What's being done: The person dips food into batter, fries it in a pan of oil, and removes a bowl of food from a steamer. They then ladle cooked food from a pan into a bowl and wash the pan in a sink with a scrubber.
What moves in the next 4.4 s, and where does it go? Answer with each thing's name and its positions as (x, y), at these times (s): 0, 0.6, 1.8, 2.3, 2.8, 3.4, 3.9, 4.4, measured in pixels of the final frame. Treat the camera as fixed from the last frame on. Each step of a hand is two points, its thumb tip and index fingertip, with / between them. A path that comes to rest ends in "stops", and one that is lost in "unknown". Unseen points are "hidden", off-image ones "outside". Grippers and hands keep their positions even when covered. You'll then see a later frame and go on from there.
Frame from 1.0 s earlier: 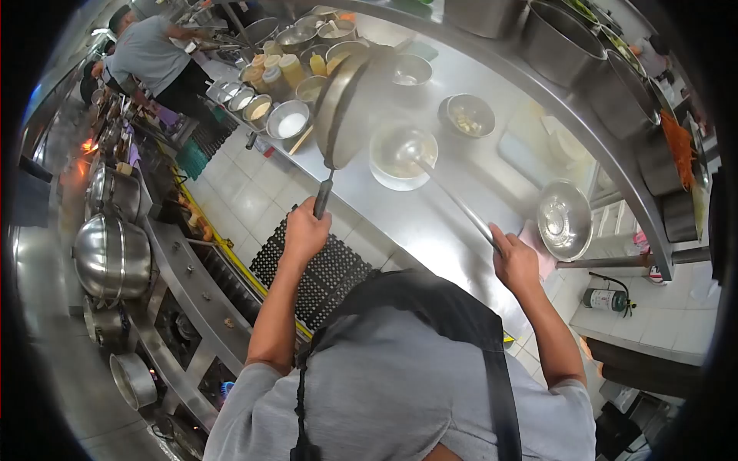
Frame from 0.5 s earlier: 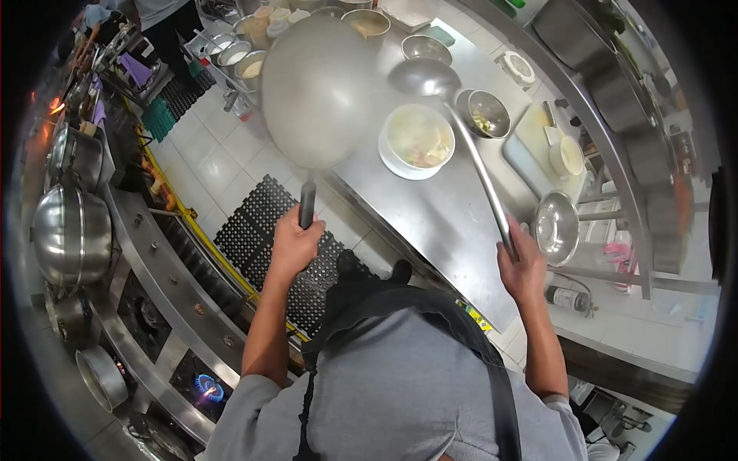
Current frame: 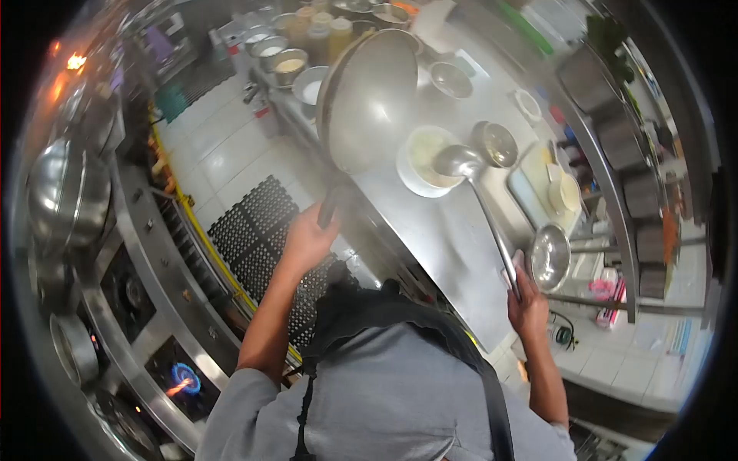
steel wok with black handle: (367, 104) (298, 387) outside outside outside outside outside outside
long steel ladle: (484, 216) (342, 339) outside outside outside stops
left hand: (337, 224)/(330, 224) (376, 426)/(368, 431) outside outside outside outside outside outside
right hand: (512, 292)/(518, 265) (424, 369)/(402, 357) outside outside outside outside outside outside

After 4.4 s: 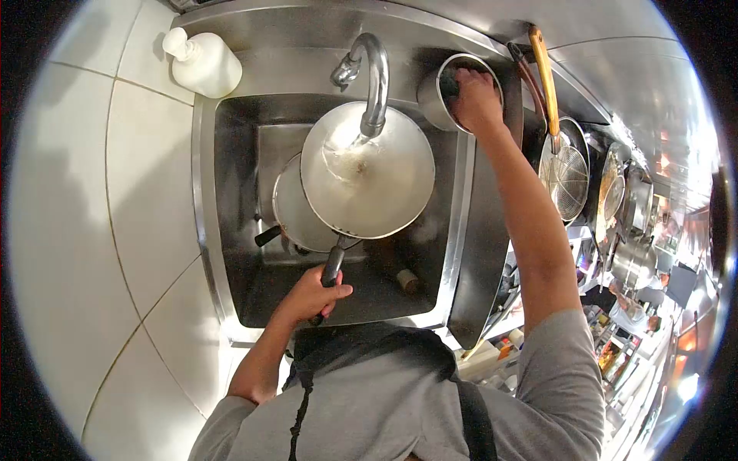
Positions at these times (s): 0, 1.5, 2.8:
steel wok with black handle: (367, 171) (361, 214) (357, 220)
green scrubber: (451, 84) (346, 197) (369, 181)
left hand: (350, 289)/(337, 284) (337, 339)/(328, 329) (337, 339)/(330, 331)
right hand: (459, 99)/(461, 77) (348, 210)/(348, 195) (378, 197)/(376, 188)

